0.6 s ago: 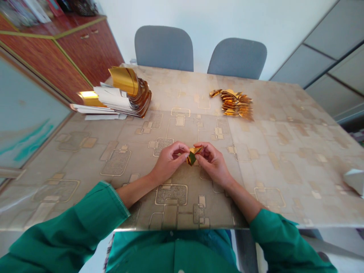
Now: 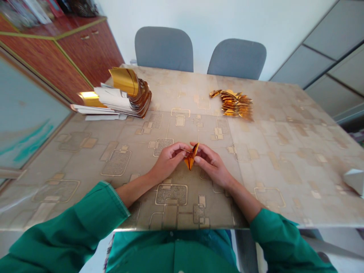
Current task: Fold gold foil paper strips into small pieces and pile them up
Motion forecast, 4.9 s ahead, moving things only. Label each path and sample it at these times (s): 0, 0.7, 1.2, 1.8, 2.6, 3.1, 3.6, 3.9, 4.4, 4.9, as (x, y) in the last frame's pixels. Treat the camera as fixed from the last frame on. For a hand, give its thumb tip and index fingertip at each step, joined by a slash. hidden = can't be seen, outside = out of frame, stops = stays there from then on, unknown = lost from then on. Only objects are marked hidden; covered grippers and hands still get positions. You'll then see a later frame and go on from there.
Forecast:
left hand: (190, 154)/(191, 151) (191, 156)/(191, 157) (193, 156)/(192, 157) (191, 155)/(191, 158) (193, 155)/(188, 152) (190, 157)/(188, 151) (186, 158)/(190, 148) (190, 157)/(190, 154) (190, 161)/(193, 152) (190, 156)/(192, 156)
right hand: (195, 158)/(190, 145) (192, 161)/(186, 147) (192, 160)/(186, 144) (192, 161)/(187, 143) (196, 158)/(188, 146) (194, 157)/(185, 152) (197, 154)/(194, 150) (197, 156)/(195, 150) (201, 155)/(204, 154) (202, 150)/(199, 153)

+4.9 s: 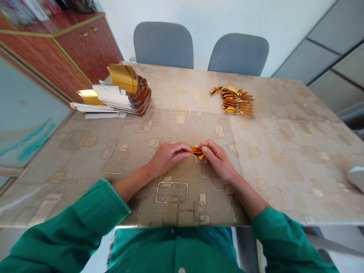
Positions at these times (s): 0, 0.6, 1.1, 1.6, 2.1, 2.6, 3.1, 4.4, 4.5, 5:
small folded gold foil piece: (197, 152) (193, 150) (193, 155) (193, 153) (192, 153) (193, 151) (192, 155) (189, 148) stops
left hand: (190, 154)/(192, 154) (189, 152)/(193, 151) (190, 155)/(191, 155) (190, 159)/(193, 153) (191, 154)/(190, 157) (191, 155)/(192, 152) (192, 153)/(188, 157) (186, 149)/(181, 146) (185, 149)/(182, 147) (187, 147)/(186, 148)
right hand: (202, 148)/(199, 151) (201, 151)/(201, 152) (200, 155)/(199, 157) (202, 154)/(200, 156) (198, 155)/(195, 157) (199, 152)/(198, 155) (195, 156)/(193, 158) (197, 157)/(189, 157) (195, 158)/(189, 157) (198, 154)/(191, 151)

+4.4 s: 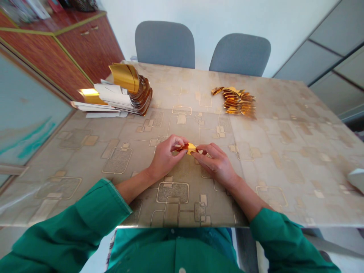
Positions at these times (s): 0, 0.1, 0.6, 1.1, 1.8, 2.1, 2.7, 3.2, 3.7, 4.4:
small folded gold foil piece: (191, 149) (191, 149) (193, 149) (194, 152) (194, 152) (193, 151) (198, 149) (200, 151) (200, 152) (200, 154)
left hand: (187, 150)/(183, 147) (186, 149)/(183, 147) (188, 148)/(188, 148) (190, 151)/(190, 147) (187, 146)/(190, 142) (186, 144)/(190, 140) (189, 151)/(192, 139) (192, 152)/(192, 141) (193, 155)/(195, 144) (192, 155)/(194, 146)
right hand: (198, 158)/(191, 157) (197, 158)/(190, 157) (199, 154)/(193, 152) (201, 150)/(196, 153) (201, 153)/(194, 151) (197, 155)/(192, 150) (206, 145)/(205, 154) (206, 146)/(208, 156) stops

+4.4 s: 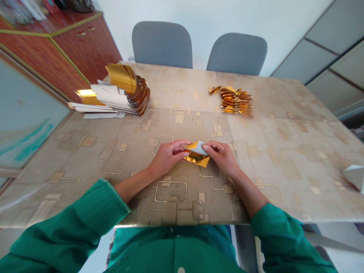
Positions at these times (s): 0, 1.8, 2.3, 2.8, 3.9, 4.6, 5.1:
small folded gold foil piece: (197, 153) (317, 148) stops
large curled gold foil sheet: hidden (90, 97) (90, 97) (117, 110) (187, 145) (113, 119) (113, 119)
left hand: (190, 154)/(192, 145) (101, 107)/(93, 111) (93, 102)/(83, 104) unknown
right hand: (203, 146)/(203, 154) (207, 151)/(201, 150) (205, 151)/(199, 152) (204, 150)/(199, 150) (204, 147)/(200, 143) (204, 149)/(200, 145) (204, 150)/(199, 147)

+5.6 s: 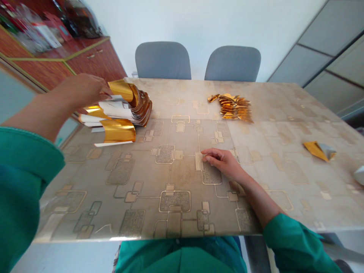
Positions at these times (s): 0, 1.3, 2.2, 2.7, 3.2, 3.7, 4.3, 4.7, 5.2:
small gold foil sheet with white back: (118, 89) (203, 159) (204, 158) (208, 157) (195, 162) (197, 168) (200, 160) stops
left hand: (112, 97)/(107, 94) (198, 178)/(196, 171) (199, 182)/(203, 180) (196, 177)/(202, 171) (177, 151)/(186, 144) (190, 165)/(196, 165) (205, 192)/(208, 169) (203, 196)/(205, 169) (204, 201)/(205, 172)
right hand: (205, 158)/(201, 155) (213, 149)/(214, 153) (214, 148)/(217, 138) (217, 148)/(215, 148) (206, 170)/(204, 172) (205, 169)/(208, 171) (209, 160)/(211, 164) stops

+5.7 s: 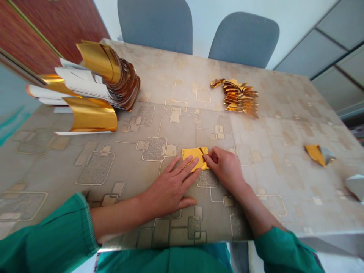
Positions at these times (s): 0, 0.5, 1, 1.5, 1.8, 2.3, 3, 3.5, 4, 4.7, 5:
left hand: (197, 204)/(200, 172) (196, 201)/(201, 170) (190, 198)/(200, 171) (183, 183)/(189, 173) (194, 171)/(192, 168) (193, 169)/(189, 169) (190, 169)/(187, 169) (187, 162)/(186, 156) (186, 157)/(184, 154) (199, 197)/(200, 165) (199, 197)/(198, 164)
right hand: (206, 156)/(210, 161) (203, 159)/(209, 160) (208, 162)/(211, 163) (207, 163)/(211, 162) (207, 162)/(207, 162) (204, 164)/(201, 165) (202, 169)/(201, 171) (202, 158)/(203, 161) (202, 156)/(206, 161) stops

